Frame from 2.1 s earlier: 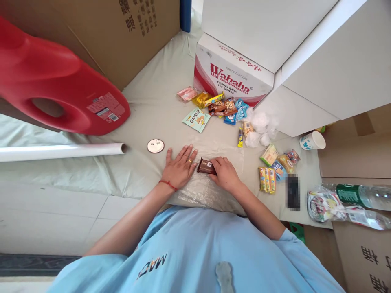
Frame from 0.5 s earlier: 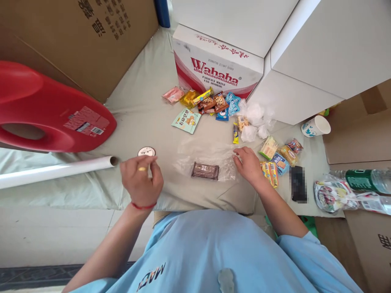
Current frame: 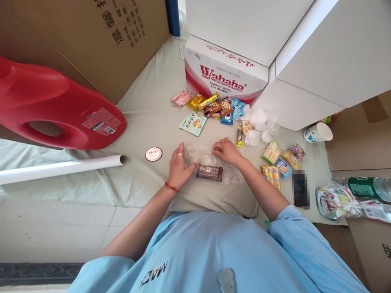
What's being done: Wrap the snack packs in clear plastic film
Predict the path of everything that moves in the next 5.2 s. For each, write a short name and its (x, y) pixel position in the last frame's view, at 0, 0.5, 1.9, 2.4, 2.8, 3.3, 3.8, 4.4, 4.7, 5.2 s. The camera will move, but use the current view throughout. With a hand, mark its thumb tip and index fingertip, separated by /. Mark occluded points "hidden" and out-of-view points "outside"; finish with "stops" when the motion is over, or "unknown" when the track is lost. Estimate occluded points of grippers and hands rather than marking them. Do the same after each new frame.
dark brown snack pack: (210, 172) (210, 172) (210, 172) (210, 172) (206, 170) (205, 171) (203, 173) (208, 171) (206, 168) (202, 165)
clear plastic film sheet: (211, 161) (209, 163) (204, 165) (204, 165) (199, 168) (201, 171) (197, 172) (212, 172) (205, 168) (202, 165)
left hand: (196, 160)/(186, 141) (196, 165)/(195, 155) (173, 154)/(177, 150) (189, 159)/(184, 158) (185, 158)/(182, 160) (194, 158)/(190, 153) (188, 166)/(181, 157) (206, 185)/(214, 174) (204, 185)/(212, 176) (182, 188)/(186, 187)
right hand: (213, 151)/(212, 150) (215, 151)/(215, 154) (214, 153)/(218, 160) (213, 153)/(214, 159) (207, 180)/(199, 171) (212, 182)/(198, 177) (210, 187)/(200, 176) (230, 177)/(229, 173) (210, 168)/(208, 168) (191, 176)/(195, 166)

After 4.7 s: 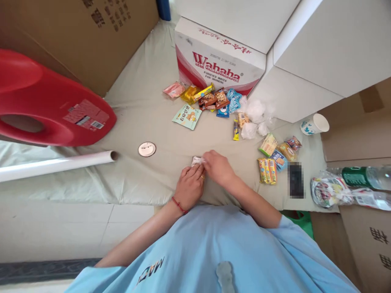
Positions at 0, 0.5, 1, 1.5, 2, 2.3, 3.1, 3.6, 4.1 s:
dark brown snack pack: (202, 163) (197, 159) (286, 130) (275, 126) stops
clear plastic film sheet: (200, 163) (197, 159) (286, 130) (275, 126) stops
clear plastic film sheet: hidden hidden hidden hidden (281, 113) (249, 150) (216, 156) (228, 155) (213, 158)
left hand: (200, 179)/(209, 170) (178, 184)/(182, 182) (183, 181)/(186, 178) (182, 180)/(185, 177) (182, 179)/(185, 177) (207, 170)/(206, 163) (189, 160)/(178, 155) (212, 160)/(213, 162) (203, 158)/(207, 162)
right hand: (205, 162)/(203, 162) (186, 171)/(190, 161) (296, 130)/(294, 123) (284, 117)/(281, 118) (281, 122)/(280, 120) (260, 154)/(258, 154) (248, 160)/(247, 161) (266, 157)/(261, 149) (227, 159)/(222, 161)

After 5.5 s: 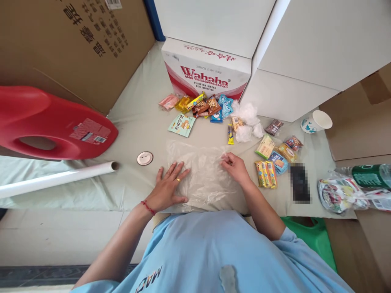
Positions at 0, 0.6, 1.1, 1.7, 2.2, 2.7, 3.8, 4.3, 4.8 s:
clear plastic film sheet: (202, 173) (198, 172) (204, 177) (202, 174) (201, 170) (205, 170) (203, 180) (199, 180) (197, 180)
orange-brown snack packs: (208, 106) (208, 106) (208, 106) (208, 106) (219, 96) (203, 105) (203, 140) (202, 167) (201, 172)
left hand: (185, 196)/(188, 170) (183, 162)/(185, 157) (201, 165)/(200, 151) (188, 166)/(186, 150) stops
right hand: (221, 161)/(223, 157) (216, 171)/(212, 162) (219, 171)/(214, 162) (217, 111)/(220, 107) (215, 99)/(218, 101) (204, 105)/(207, 103) (204, 146)/(205, 128) (201, 176)/(200, 159) (201, 181)/(198, 164)

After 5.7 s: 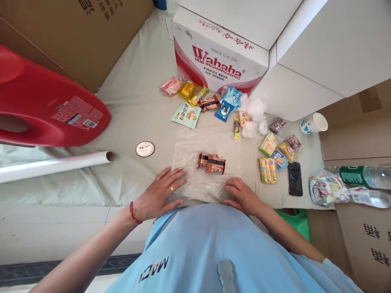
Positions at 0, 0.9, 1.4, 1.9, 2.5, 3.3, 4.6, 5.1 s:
clear plastic film sheet: (206, 169) (204, 172) (202, 171) (205, 162) (195, 156) (215, 159) (199, 151) (201, 156)
orange-brown snack packs: (211, 164) (206, 160) (206, 162) (206, 162) (207, 157) (207, 159) (200, 157) (202, 156)
left hand: (181, 197)/(188, 182) (171, 194)/(179, 190) (171, 191)/(175, 191) (173, 166)/(174, 166) (173, 146)/(172, 151) (204, 164)/(210, 158) (201, 145)/(186, 130) (195, 160)/(191, 162)
right hand: (225, 199)/(222, 189) (209, 167)/(205, 155) (216, 195)/(214, 173) (227, 161)/(225, 161) (208, 154)/(206, 148) (218, 142)/(219, 135) (202, 167)/(191, 162) (202, 167)/(194, 167)

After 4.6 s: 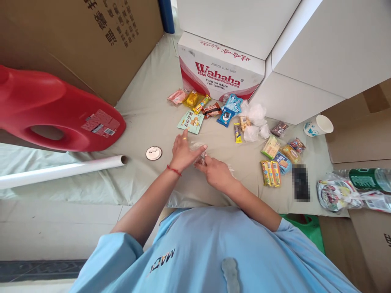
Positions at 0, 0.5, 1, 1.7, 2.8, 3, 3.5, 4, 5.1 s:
clear plastic film sheet: (200, 155) (202, 159) (214, 161) (202, 164) (224, 152) (278, 136) (285, 132) (289, 132) (289, 132)
orange-brown snack packs: (202, 160) (204, 159) (211, 160) (202, 164) (223, 152) (277, 136) (285, 133) (289, 132) (289, 132)
left hand: (204, 149)/(190, 135) (197, 163)/(193, 164) (209, 175)/(217, 166) (215, 182)/(221, 177) (197, 164)/(195, 163) (185, 172)/(184, 171) (191, 179)/(191, 177) stops
right hand: (205, 170)/(194, 166) (205, 170)/(197, 170) (223, 167)/(223, 160) (204, 158)/(203, 155) (222, 155)/(217, 148) (278, 137)/(272, 128) (284, 129)/(282, 127) unknown

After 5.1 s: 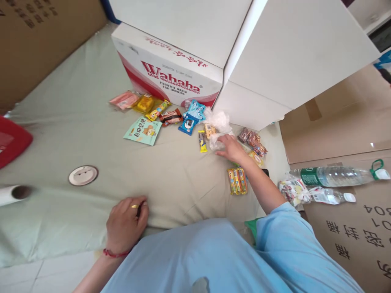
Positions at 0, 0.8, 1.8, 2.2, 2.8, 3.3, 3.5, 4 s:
clear plastic film sheet: (217, 142) (191, 186) (194, 182) (191, 188) (182, 182) (185, 179) (187, 179) (202, 189)
left hand: (145, 203)/(148, 201) (178, 179)/(176, 180) (158, 169)/(160, 182) (181, 180)/(176, 185) (176, 179)/(169, 183) (157, 178)/(154, 181) (174, 181)/(169, 177) (179, 179)/(175, 177)
right hand: (220, 147)/(219, 142) (210, 179)/(213, 179) (203, 179)/(203, 180) (198, 186)/(196, 185) (202, 180)/(202, 180) (210, 175)/(209, 177) (209, 178)/(208, 180) (218, 174)/(219, 176)

